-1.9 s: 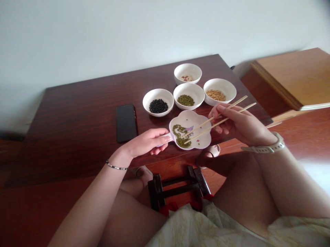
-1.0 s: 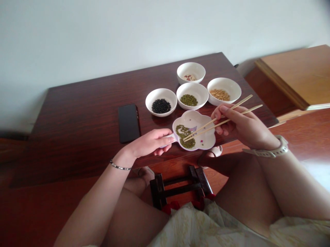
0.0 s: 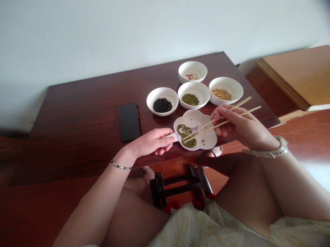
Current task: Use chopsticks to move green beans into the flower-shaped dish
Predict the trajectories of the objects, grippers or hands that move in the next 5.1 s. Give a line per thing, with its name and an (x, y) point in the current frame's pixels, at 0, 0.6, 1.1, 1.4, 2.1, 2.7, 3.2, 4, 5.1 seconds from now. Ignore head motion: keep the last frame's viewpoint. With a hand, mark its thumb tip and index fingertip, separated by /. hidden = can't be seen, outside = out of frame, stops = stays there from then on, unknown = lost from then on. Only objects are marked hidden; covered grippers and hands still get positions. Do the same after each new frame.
pair of wooden chopsticks: (220, 121) (231, 111) (243, 93) (230, 110) (223, 119) (224, 118) (225, 118) (227, 116) (228, 116)
right hand: (211, 108)/(216, 121) (229, 94)/(233, 108) (245, 78)/(248, 89) (228, 93)/(231, 105) (216, 105)/(219, 118) (218, 104)/(223, 116) (218, 105)/(224, 116) (220, 103)/(225, 115) (222, 102)/(226, 116)

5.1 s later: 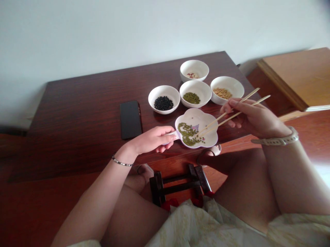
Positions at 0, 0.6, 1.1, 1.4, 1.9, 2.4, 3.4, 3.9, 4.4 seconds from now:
pair of wooden chopsticks: (229, 115) (229, 114) (238, 104) (235, 107) (232, 109) (248, 92) (229, 109) (230, 109) (244, 93)
right hand: (223, 101)/(227, 114) (222, 100)/(227, 113) (233, 90)/(236, 103) (230, 93)/(231, 107) (227, 95)/(229, 108) (249, 79)/(252, 91) (224, 95)/(225, 108) (225, 94)/(227, 107) (248, 81)/(250, 90)

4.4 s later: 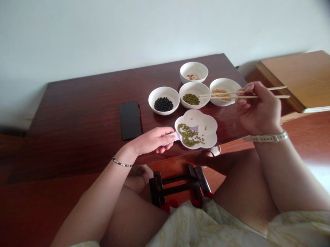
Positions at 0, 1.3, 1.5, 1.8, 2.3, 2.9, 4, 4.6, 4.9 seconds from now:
pair of wooden chopsticks: (243, 95) (225, 111) (225, 110) (226, 110) (242, 95) (224, 110) (225, 110) (230, 107) (235, 106)
right hand: (247, 83)/(249, 92) (219, 97)/(221, 110) (220, 96)/(222, 109) (222, 96)/(224, 108) (243, 86)/(247, 93) (220, 96)/(221, 109) (221, 96)/(223, 108) (226, 93)/(226, 105) (228, 93)/(229, 106)

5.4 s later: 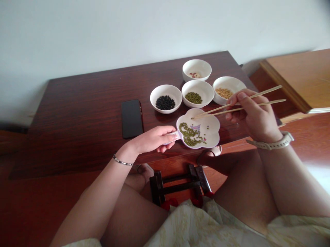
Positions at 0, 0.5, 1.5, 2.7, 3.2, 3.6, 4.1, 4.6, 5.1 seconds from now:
pair of wooden chopsticks: (238, 106) (237, 106) (238, 105) (234, 109) (239, 107) (256, 109) (257, 111) (253, 111) (242, 114)
right hand: (231, 92)/(231, 106) (230, 92)/(231, 106) (234, 90)/(235, 103) (227, 95)/(229, 109) (234, 92)/(236, 106) (243, 93)/(243, 111) (243, 96)/(243, 114) (241, 98)/(242, 113) (231, 102)/(232, 116)

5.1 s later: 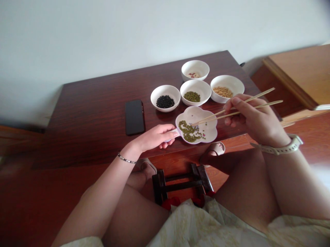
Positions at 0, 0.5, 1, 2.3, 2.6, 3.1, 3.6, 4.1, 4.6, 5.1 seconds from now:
pair of wooden chopsticks: (235, 110) (230, 110) (224, 113) (224, 111) (223, 112) (222, 112) (230, 106) (246, 90) (222, 108) (223, 108)
right hand: (225, 98)/(227, 112) (223, 97)/(223, 111) (217, 99)/(219, 112) (216, 99)/(219, 112) (214, 101)/(218, 111) (213, 100)/(217, 112) (227, 90)/(231, 102) (253, 76)/(254, 87) (217, 96)/(217, 108) (217, 95)/(219, 108)

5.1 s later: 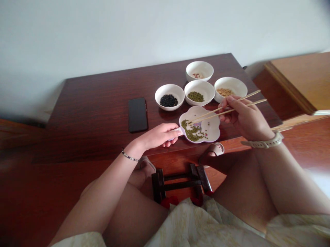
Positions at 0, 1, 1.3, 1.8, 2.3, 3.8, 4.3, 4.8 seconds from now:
pair of wooden chopsticks: (227, 109) (237, 98) (244, 91) (224, 108) (224, 109) (239, 99) (222, 110) (222, 110)
right hand: (221, 96)/(222, 109) (238, 85)/(242, 92) (245, 81)/(250, 87) (219, 95)/(221, 107) (218, 95)/(223, 105) (241, 84)/(242, 93) (216, 97)/(218, 107) (217, 95)/(224, 101)

